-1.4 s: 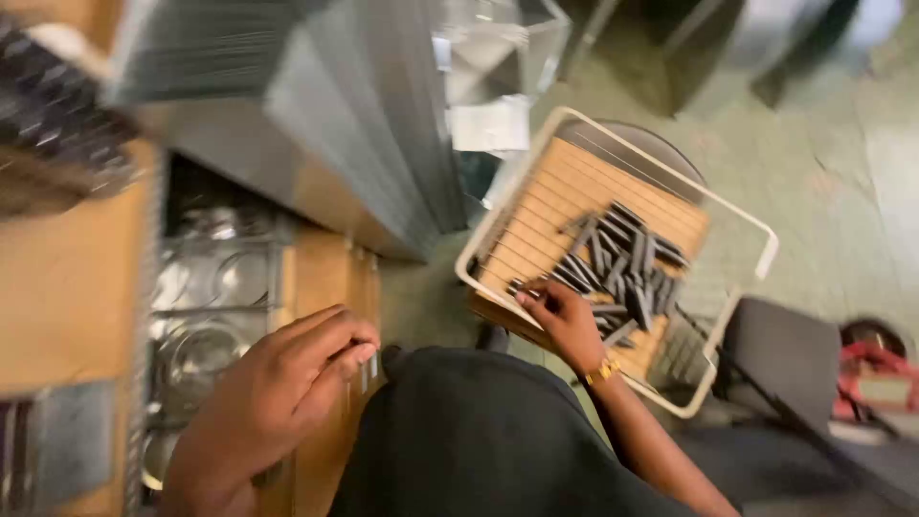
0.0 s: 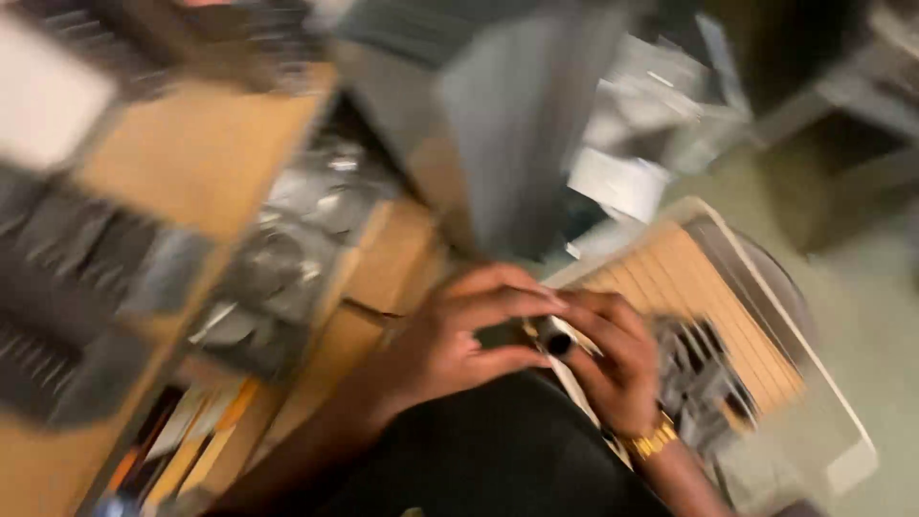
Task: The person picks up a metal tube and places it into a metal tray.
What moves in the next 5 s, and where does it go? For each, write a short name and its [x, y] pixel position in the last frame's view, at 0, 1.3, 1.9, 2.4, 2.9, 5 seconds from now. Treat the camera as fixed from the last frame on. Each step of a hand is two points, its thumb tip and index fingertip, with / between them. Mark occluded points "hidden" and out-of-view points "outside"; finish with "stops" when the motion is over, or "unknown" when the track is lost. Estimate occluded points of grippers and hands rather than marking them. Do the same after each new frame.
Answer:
left hand: [551, 362]/[561, 304] [131, 229]/[130, 233] [183, 254]/[172, 241] [472, 385]/[471, 363] [484, 386]/[483, 367] outside
right hand: [568, 346]/[561, 310] [485, 286]/[481, 249] [523, 314]/[529, 296] [617, 369]/[637, 368] [631, 368]/[631, 373] unknown

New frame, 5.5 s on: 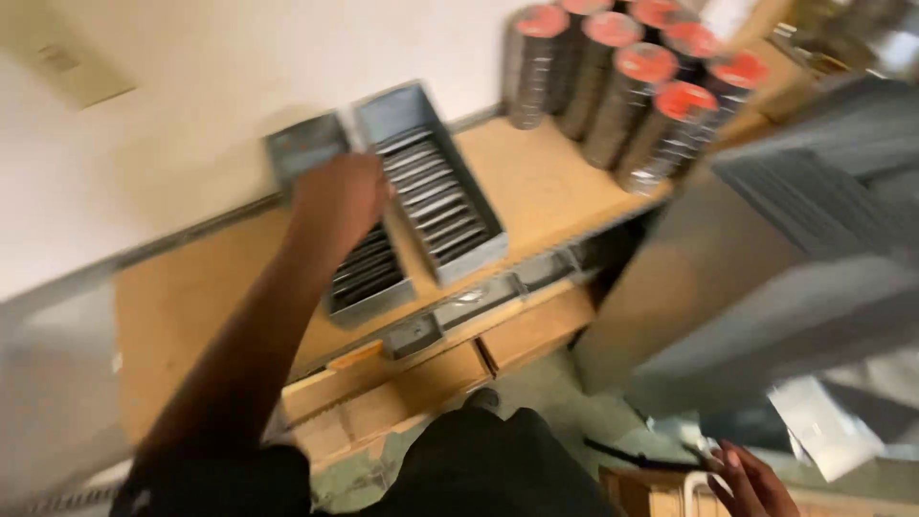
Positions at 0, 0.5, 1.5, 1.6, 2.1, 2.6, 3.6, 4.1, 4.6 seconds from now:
dark metal tube: hidden hidden outside outside [722, 508] [429, 276] hidden hidden hidden
dark metal tube: outside outside outside outside outside hidden hidden hidden [740, 516]
left hand: [382, 191]/[373, 193] [652, 429]/[646, 428] [673, 485]/[667, 481] [672, 486]/[668, 481] outside/[746, 485] [405, 295]/[428, 267] [320, 164]/[320, 169] [337, 181]/[322, 179] [574, 409]/[577, 397]
right hand: [732, 455]/[721, 444] outside outside outside [707, 504]/[732, 484] [555, 406]/[572, 380] [607, 373]/[619, 353] [637, 415]/[652, 398] [736, 504]/outside

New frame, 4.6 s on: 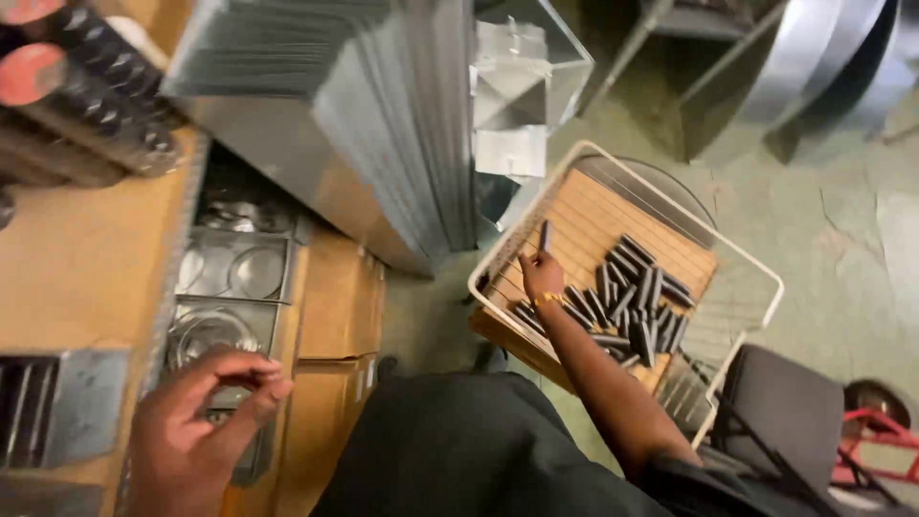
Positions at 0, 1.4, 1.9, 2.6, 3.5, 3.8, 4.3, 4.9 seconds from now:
dark metal tube: [544, 240] [415, 329] outside outside hidden hidden hidden hidden
left hand: [280, 390]/[276, 377] [339, 436]/[316, 394] outside outside [11, 454]/[29, 422] [310, 347]/[307, 330] [371, 350]/[366, 336] [390, 365]/[386, 338]
right hand: [516, 249]/[528, 269] [376, 406]/[385, 376] [348, 354]/[314, 321] [403, 275]/[389, 246] [512, 271]/[519, 275] [606, 288]/[622, 294] [620, 283]/[652, 293] [637, 286]/[633, 302]

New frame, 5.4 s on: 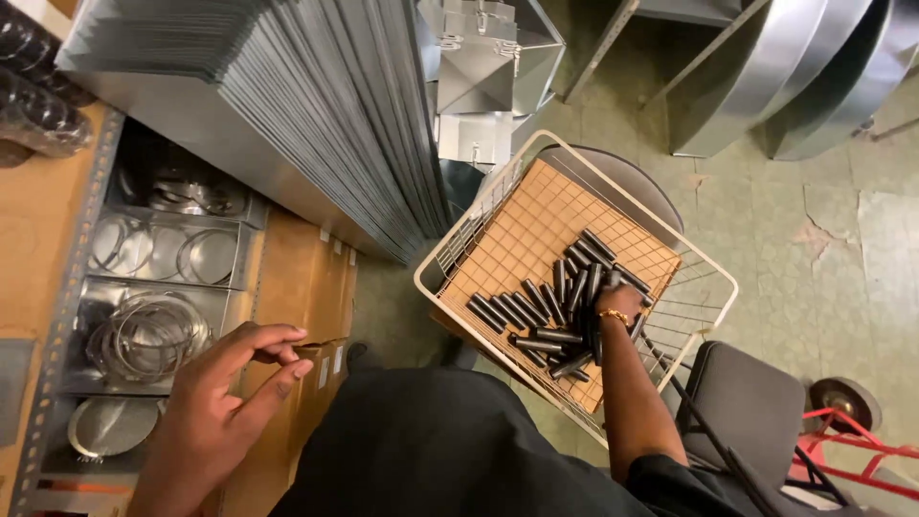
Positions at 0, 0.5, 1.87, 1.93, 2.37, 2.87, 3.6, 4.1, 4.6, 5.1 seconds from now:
dark metal tube: [612, 281] [418, 297] outside outside hidden hidden hidden hidden hidden hidden
dark metal tube: hidden hidden hidden hidden hidden hidden hidden [589, 271] [393, 296] [217, 345]
left hand: [300, 370]/[305, 339] [315, 408]/[285, 351] outside outside outside [153, 323]/[172, 295] [321, 325]/[326, 296] [320, 335]/[321, 309] [309, 328]/[312, 267] [258, 368]/[291, 273]
right hand: [606, 286]/[619, 292] [431, 313]/[429, 284] [362, 302]/[347, 262] [365, 301]/[352, 262] [424, 275]/[422, 259] [566, 301]/[581, 306] [572, 290]/[589, 299] [578, 281]/[577, 286] [405, 316]/[394, 300] [266, 367]/[248, 337]

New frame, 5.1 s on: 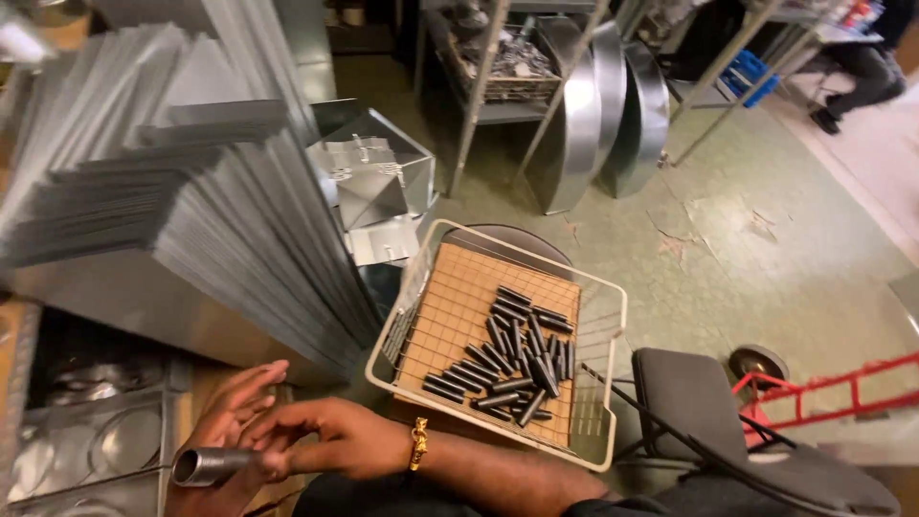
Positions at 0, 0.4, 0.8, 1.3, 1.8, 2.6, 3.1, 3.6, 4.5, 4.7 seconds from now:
dark metal tube: [218, 465] outside outside outside outside hidden hidden hidden hidden hidden
dark metal tube: hidden hidden hidden hidden hidden hidden hidden [516, 329] outside outside
left hand: [269, 467]/[274, 378] [87, 508]/[121, 436] outside outside outside outside [170, 469]/[150, 444] [331, 408]/[322, 382] outside outside
right hand: [273, 469]/[245, 452] [215, 491]/[166, 430] [135, 510]/[71, 467] outside outside [272, 375]/[248, 354] [483, 348]/[492, 347] [506, 337]/[518, 337] outside outside

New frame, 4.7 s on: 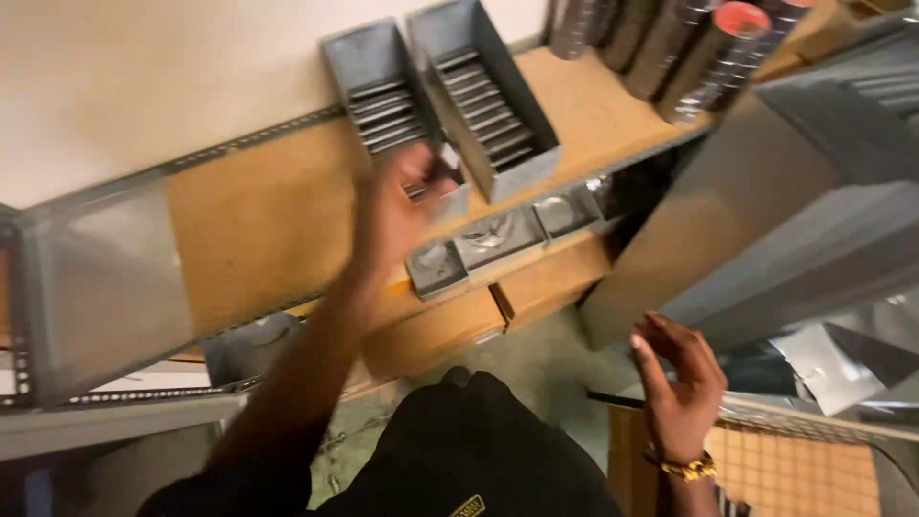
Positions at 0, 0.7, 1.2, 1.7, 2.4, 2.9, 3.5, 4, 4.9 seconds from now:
dark metal tube: hidden hidden hidden hidden hidden outside [706, 412] [521, 109] hidden
left hand: [460, 186]/[454, 166] [395, 98]/[398, 100] [443, 117]/[435, 110] [665, 339]/[664, 319] [715, 423]/[719, 406] [740, 460]/[751, 429] [696, 424]/[733, 384] [521, 136]/[517, 116] [501, 113]/[501, 111]
right hand: [633, 338]/[646, 319] [663, 368]/[677, 351] [719, 431]/[737, 414] outside outside outside [707, 432]/[735, 411] [685, 413]/[762, 367] [710, 418]/[753, 384]

